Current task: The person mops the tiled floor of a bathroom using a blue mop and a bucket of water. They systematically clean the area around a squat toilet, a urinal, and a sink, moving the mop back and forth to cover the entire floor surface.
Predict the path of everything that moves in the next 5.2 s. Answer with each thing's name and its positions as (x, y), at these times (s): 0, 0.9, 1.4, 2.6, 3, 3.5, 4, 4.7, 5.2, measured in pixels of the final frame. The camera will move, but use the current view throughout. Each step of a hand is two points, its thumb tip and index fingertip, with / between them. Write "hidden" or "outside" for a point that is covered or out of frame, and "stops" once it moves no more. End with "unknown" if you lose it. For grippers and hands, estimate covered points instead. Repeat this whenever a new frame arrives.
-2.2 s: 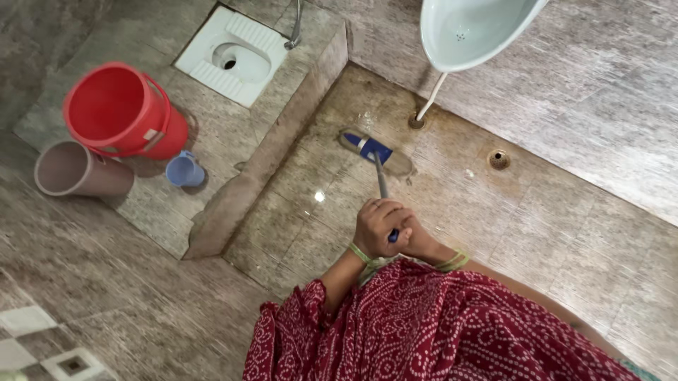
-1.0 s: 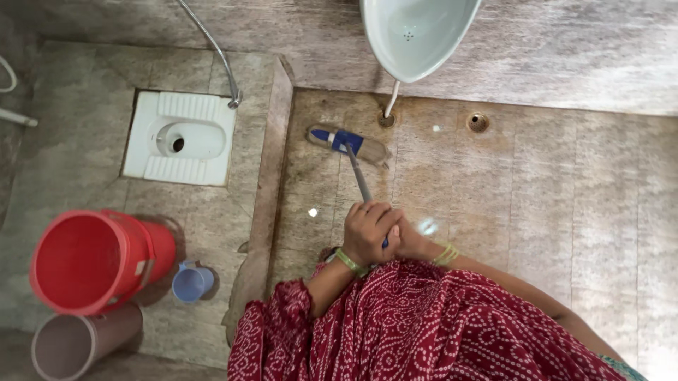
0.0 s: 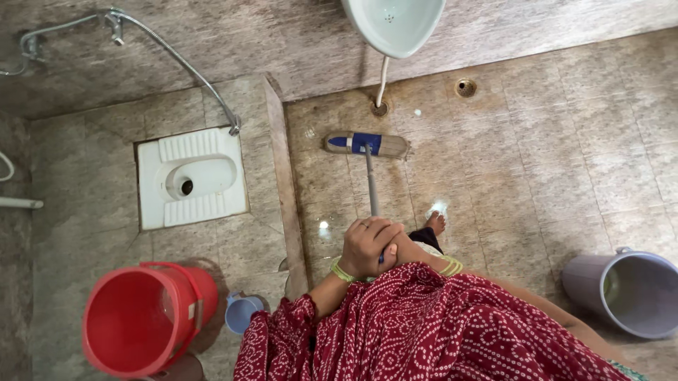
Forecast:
blue flat mop with grey handle: (368, 148) (383, 147) (431, 116) (532, 81) (552, 73) (601, 105) (607, 39) (652, 46) (675, 11)
left hand: (393, 243)/(398, 227) (421, 239)/(427, 220) (436, 218)/(441, 201) (538, 198)/(538, 187) (547, 193)/(550, 177) (626, 228)/(629, 207) (615, 161)/(621, 143) outside outside
right hand: (372, 244)/(365, 233) (406, 248)/(408, 247) (414, 225)/(413, 223) (499, 201)/(497, 205) (501, 197)/(499, 193) (570, 234)/(561, 220) (561, 173)/(556, 160) (667, 185)/(658, 189) (649, 131)/(643, 124)

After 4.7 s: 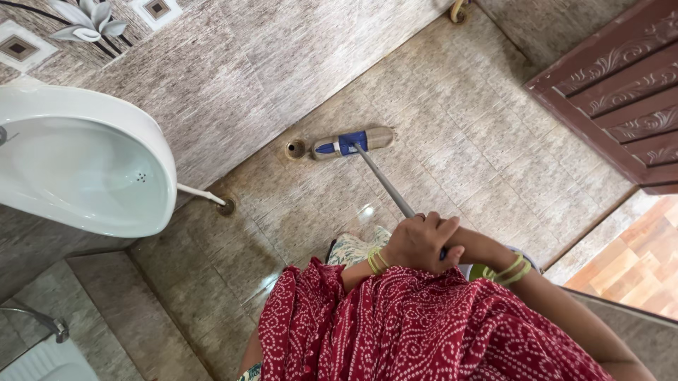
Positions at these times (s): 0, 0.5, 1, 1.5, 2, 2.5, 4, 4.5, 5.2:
blue flat mop with grey handle: (356, 146) (364, 101) (399, 103) (440, 110) (428, 80) (462, 76) (505, 30) (515, 49) (637, 101)
left hand: (461, 246)/(454, 215) (440, 176)/(437, 159) (499, 180)/(490, 163) (539, 167)/(532, 156) (511, 159)/(511, 142) (576, 125)/(568, 106) (646, 21)/(613, 18) (635, 62)/(612, 61) outside
right hand: (436, 251)/(434, 253) (410, 193)/(404, 187) (463, 197)/(463, 197) (495, 196)/(492, 194) (466, 179)/(465, 179) (528, 167)/(514, 159) (604, 55)/(575, 70) (581, 103)/(573, 102) (665, 117)/(653, 114)

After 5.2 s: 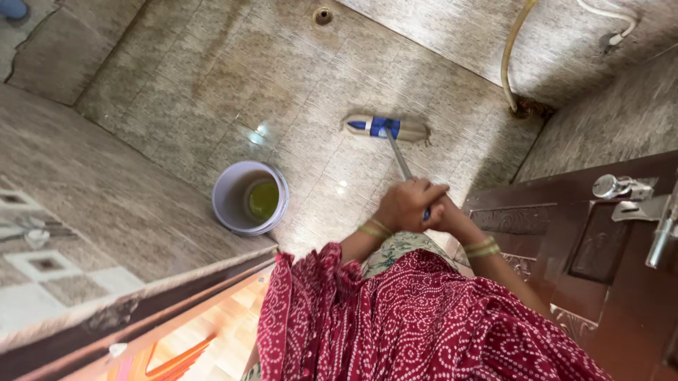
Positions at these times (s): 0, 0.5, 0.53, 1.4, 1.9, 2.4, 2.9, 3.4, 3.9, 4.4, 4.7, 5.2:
blue flat mop with grey handle: (387, 131) (387, 128) (387, 133) (382, 167) (370, 237) (369, 236) (377, 157) (346, 183) (336, 115) (320, 155) (321, 146) (327, 73)
left hand: (441, 204)/(444, 188) (404, 252)/(406, 234) (404, 257)/(406, 237) (413, 292)/(416, 271) (384, 354)/(385, 328) (395, 338)/(395, 314) (382, 272)/(384, 252) (374, 250)/(375, 230) (368, 211)/(368, 193) (358, 218)/(357, 198) (384, 217)/(378, 193) (368, 157)/(367, 142)
right hand: (410, 211)/(412, 204) (387, 253)/(383, 241) (388, 257)/(383, 245) (395, 285)/(388, 266) (361, 338)/(355, 319) (374, 320)/(365, 302) (365, 265)/(360, 259) (357, 258)/(352, 246) (357, 220)/(349, 208) (347, 230)/(339, 216) (375, 230)/(369, 211) (357, 176)/(352, 167)

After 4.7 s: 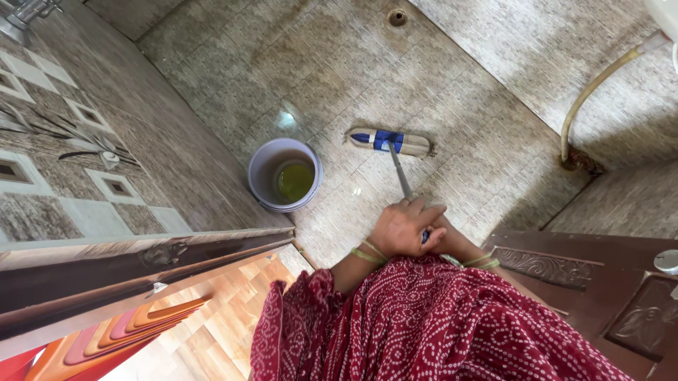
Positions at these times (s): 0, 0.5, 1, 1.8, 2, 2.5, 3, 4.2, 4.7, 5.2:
blue flat mop with grey handle: (390, 145) (409, 75) (432, 69) (428, 7) (428, 8) outside outside (400, 9) (405, 75) (373, 76)
left hand: (444, 231)/(442, 207) (429, 168)/(431, 153) (482, 142)/(481, 126) (452, 116)/(454, 101) (462, 92)/(460, 79) (434, 70)/(435, 55) (410, 42)/(413, 29) (430, 110)/(427, 97) (463, 135)/(456, 116) (394, 195)/(396, 177)
right hand: (414, 241)/(412, 220) (404, 183)/(402, 173) (442, 169)/(435, 151) (423, 139)/(416, 125) (427, 125)/(421, 111) (409, 104)/(406, 99) (391, 75)/(386, 67) (403, 137)/(397, 125) (433, 173)/(422, 160) (378, 200)/(374, 194)

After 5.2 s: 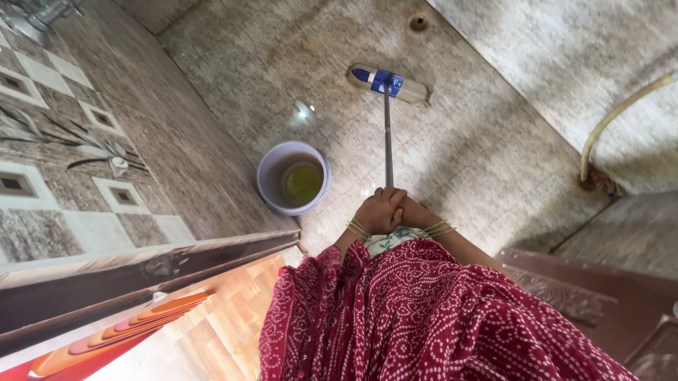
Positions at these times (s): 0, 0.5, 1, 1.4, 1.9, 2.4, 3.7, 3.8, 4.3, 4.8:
blue flat mop with grey handle: (387, 87) (372, 161) (381, 145) (375, 213) (382, 223) (394, 184) (469, 176) (469, 187) (484, 150) (508, 106)
left hand: (400, 211)/(403, 192) (402, 271)/(408, 243) (386, 272)/(393, 250) (363, 345)/(373, 323) (355, 345)/(368, 324) (351, 309)/(366, 293) (441, 299)/(452, 277) (460, 306)/(469, 282) (473, 260)/(481, 240) (484, 224)/(493, 207)
right hand: (384, 212)/(380, 205) (381, 262)/(378, 252) (375, 265)/(370, 254) (356, 319)/(349, 303) (349, 317)/(348, 305) (347, 292)/(347, 284) (411, 280)/(412, 276) (423, 284)/(422, 278) (436, 253)/(434, 239) (450, 222)/(449, 212)

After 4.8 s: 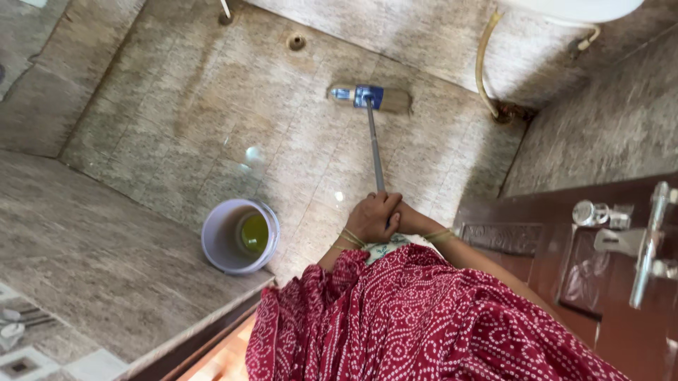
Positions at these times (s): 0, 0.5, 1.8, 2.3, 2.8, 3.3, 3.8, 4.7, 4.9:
blue flat mop with grey handle: (369, 102) (360, 92) (356, 38) (361, 48) (338, 97) (272, 85) (287, 111) (253, 113) (260, 135)
left hand: (396, 214)/(397, 195) (410, 182)/(407, 160) (416, 111)/(407, 99) (407, 129)/(400, 120) (414, 136)/(398, 123) (357, 150)/(345, 141) (356, 121)/(338, 115) (338, 125)/(316, 121) (349, 137)/(323, 123)
right hand: (375, 221)/(371, 213) (386, 197)/(382, 186) (397, 142)/(389, 140) (388, 162)/(392, 164) (417, 183)/(387, 177) (356, 170)/(349, 169) (358, 165)/(352, 163) (323, 160)/(319, 152) (348, 163)/(350, 164)

